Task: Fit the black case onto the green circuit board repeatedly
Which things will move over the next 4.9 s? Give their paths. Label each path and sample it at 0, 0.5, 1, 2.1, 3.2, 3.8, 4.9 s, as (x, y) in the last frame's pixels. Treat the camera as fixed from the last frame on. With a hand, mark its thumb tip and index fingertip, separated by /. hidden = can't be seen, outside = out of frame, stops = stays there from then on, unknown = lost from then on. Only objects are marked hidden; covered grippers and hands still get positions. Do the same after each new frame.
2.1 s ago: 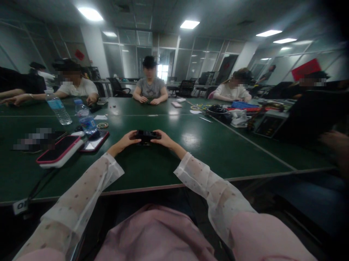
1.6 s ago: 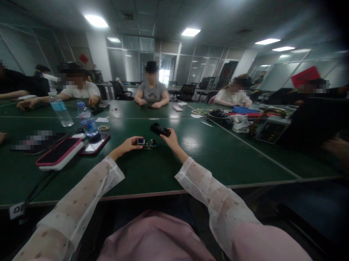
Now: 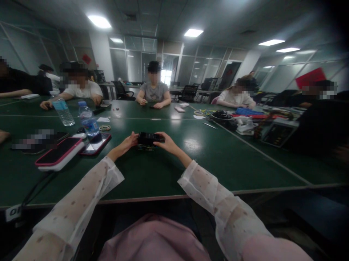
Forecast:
black plastic case: (151, 138) (149, 143) (149, 143) (150, 144) (151, 139) (165, 136) (164, 135)
left hand: (134, 132)/(142, 135) (143, 146)/(143, 135) (143, 147)/(145, 138) (137, 136)/(126, 138) (137, 142)/(128, 140) (137, 142)/(133, 144) (137, 146)/(134, 146)
right hand: (154, 144)/(155, 134) (152, 150)/(152, 138) (153, 150)/(153, 139) (157, 141)/(159, 138) (154, 143)/(157, 137) (165, 140)/(171, 134) (165, 139)/(170, 134)

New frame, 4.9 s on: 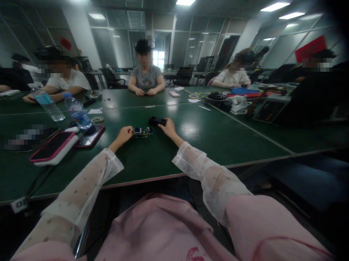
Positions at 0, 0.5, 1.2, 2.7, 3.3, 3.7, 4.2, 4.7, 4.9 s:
black plastic case: (158, 122) (158, 121) (145, 128) (144, 132) (145, 131) (143, 130) (138, 124) (131, 125) (132, 126)
left hand: (132, 134)/(129, 134) (132, 134)/(129, 134) (132, 133)/(129, 133) (129, 132)/(128, 133) (138, 128)/(135, 122) (142, 136)/(138, 128) (137, 128)/(134, 122) (131, 129)/(125, 123) (132, 130)/(126, 125)
right hand: (159, 125)/(164, 120) (159, 126)/(163, 119) (149, 132)/(151, 123) (148, 137)/(149, 128) (148, 137)/(149, 128) (149, 137)/(149, 127) (148, 137)/(149, 130) stops

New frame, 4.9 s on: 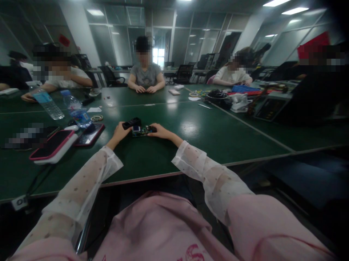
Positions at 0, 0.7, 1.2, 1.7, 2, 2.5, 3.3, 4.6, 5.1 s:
black plastic case: (131, 124) (134, 118) (143, 124) (142, 128) stops
left hand: (131, 128)/(126, 123) (133, 122)/(129, 117) (140, 129)/(138, 121) (139, 135)/(136, 130) stops
right hand: (148, 135)/(148, 128) (149, 127)/(150, 121) (149, 129)/(149, 117) (147, 134)/(146, 124) stops

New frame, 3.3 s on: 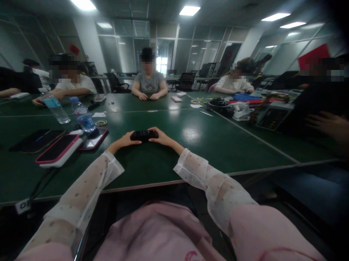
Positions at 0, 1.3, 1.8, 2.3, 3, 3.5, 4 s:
black plastic case: (145, 135) (144, 135) (145, 135) (144, 135) (144, 136) (155, 122) (157, 128)
right hand: (150, 140)/(149, 130) (150, 140)/(148, 130) (149, 140)/(149, 130) (150, 141)/(149, 130) (149, 142)/(150, 132) (155, 128)/(161, 122) (156, 131)/(163, 122)

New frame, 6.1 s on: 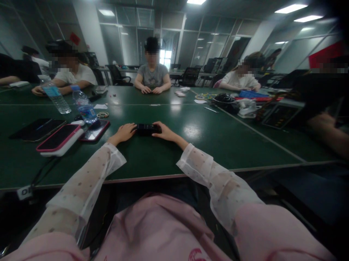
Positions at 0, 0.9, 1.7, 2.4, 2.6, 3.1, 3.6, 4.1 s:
black plastic case: (148, 129) (149, 130) (148, 129) (151, 123) (158, 114) (160, 122) (160, 120) (150, 124)
left hand: (136, 130)/(137, 126) (134, 129)/(130, 129) (134, 129)/(131, 131) (132, 126)/(128, 128) (134, 124)/(127, 127) (137, 128)/(130, 129) stops
right hand: (153, 135)/(153, 125) (154, 136)/(152, 125) (153, 135)/(152, 125) (155, 128)/(156, 119) (159, 121)/(163, 115) (161, 128)/(167, 119) (162, 123)/(166, 117) (153, 128)/(154, 119)

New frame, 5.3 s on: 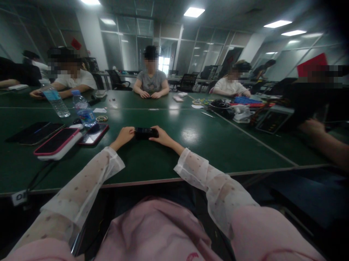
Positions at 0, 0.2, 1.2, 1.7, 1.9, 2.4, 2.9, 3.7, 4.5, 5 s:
black plastic case: (146, 133) (146, 132) (148, 127) (154, 122) (157, 123) (156, 127) (157, 127) (157, 125) (149, 127) (148, 127)
left hand: (133, 133)/(129, 134) (132, 133)/(129, 134) (137, 126)/(135, 122) (136, 126)/(137, 122) (132, 129)/(136, 128) (133, 132)/(136, 131) (133, 132)/(136, 132) (133, 133)/(136, 132) (133, 133)/(136, 132) (133, 132)/(135, 129)
right hand: (150, 139)/(151, 129) (150, 139)/(151, 129) (150, 133)/(153, 124) (156, 127)/(160, 120) (159, 127)/(163, 120) (158, 132)/(163, 124) (158, 132)/(163, 124) (159, 129)/(164, 123) (152, 131)/(153, 123) (152, 131)/(154, 123)

